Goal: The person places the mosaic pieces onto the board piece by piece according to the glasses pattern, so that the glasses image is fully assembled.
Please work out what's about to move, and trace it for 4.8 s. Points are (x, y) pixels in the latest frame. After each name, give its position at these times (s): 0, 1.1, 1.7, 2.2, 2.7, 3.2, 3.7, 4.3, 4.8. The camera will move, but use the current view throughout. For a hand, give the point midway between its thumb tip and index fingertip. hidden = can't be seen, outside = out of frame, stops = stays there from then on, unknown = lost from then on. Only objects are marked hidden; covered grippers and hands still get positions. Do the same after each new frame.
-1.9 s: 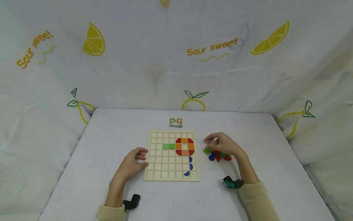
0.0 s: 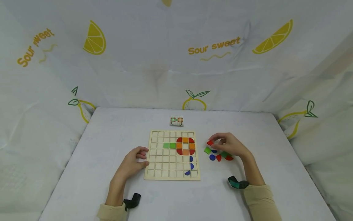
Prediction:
red quarter-circle piece: (210, 142) (175, 138) (168, 140) stops
right hand: (215, 145) (178, 139) (173, 138) (170, 137) (171, 139) (182, 140) (204, 145) (210, 152) (208, 150)

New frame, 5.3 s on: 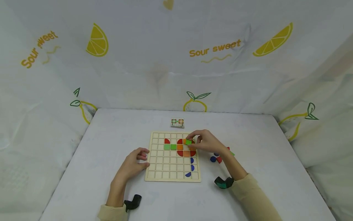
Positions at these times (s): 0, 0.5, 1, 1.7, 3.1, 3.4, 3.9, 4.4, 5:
green square piece: (188, 142) (170, 140) (161, 141) stops
right hand: (191, 144) (172, 142) (164, 142) (165, 142) (203, 148) (215, 150) (227, 150) (228, 148) (230, 149)

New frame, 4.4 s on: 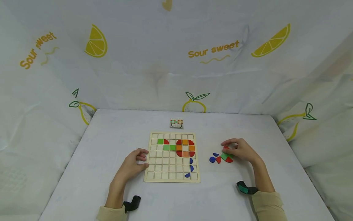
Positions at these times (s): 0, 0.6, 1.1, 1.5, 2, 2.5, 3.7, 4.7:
red quarter-circle piece: (226, 148) (226, 147) (219, 145) (204, 143) (190, 140) (177, 138) (155, 140) (154, 142)
right hand: (227, 149) (229, 149) (222, 146) (207, 145) (192, 142) (178, 140) (159, 137) (157, 142)

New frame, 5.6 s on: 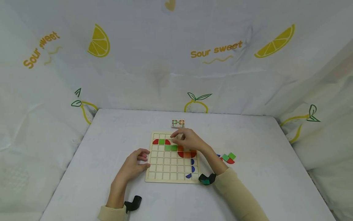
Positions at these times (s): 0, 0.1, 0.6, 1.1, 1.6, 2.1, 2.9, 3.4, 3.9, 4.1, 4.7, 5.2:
green square piece: (232, 156) (232, 156) (232, 156) (232, 156) (232, 156) (232, 156) (233, 156) (217, 149) (192, 146) (181, 145) (157, 147) (155, 147)
right hand: (176, 140) (180, 141) (199, 145) (217, 151) (234, 156) (237, 157) (238, 158) (222, 151) (196, 148) (185, 147) (161, 149) (158, 149)

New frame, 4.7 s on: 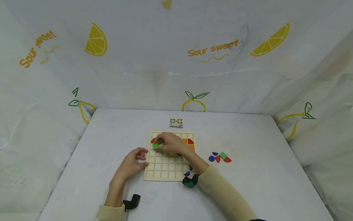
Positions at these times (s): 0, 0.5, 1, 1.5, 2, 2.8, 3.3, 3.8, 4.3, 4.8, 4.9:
red quarter-circle piece: (218, 159) (218, 159) (218, 159) (218, 159) (218, 159) (218, 159) (219, 159) (219, 160) (211, 157) (190, 151) (185, 151)
right hand: (159, 148) (156, 148) (159, 148) (171, 147) (191, 147) (221, 159) (222, 161) (222, 162) (214, 159) (191, 154) (186, 153)

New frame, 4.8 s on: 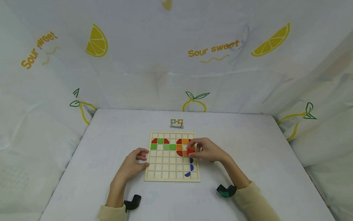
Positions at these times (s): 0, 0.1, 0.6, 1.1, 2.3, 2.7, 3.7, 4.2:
red quarter-circle piece: (190, 152) (185, 151) (166, 151) (156, 152) stops
right hand: (192, 154) (187, 153) (169, 152) (159, 154) (158, 155) (156, 154) (179, 155) (205, 155)

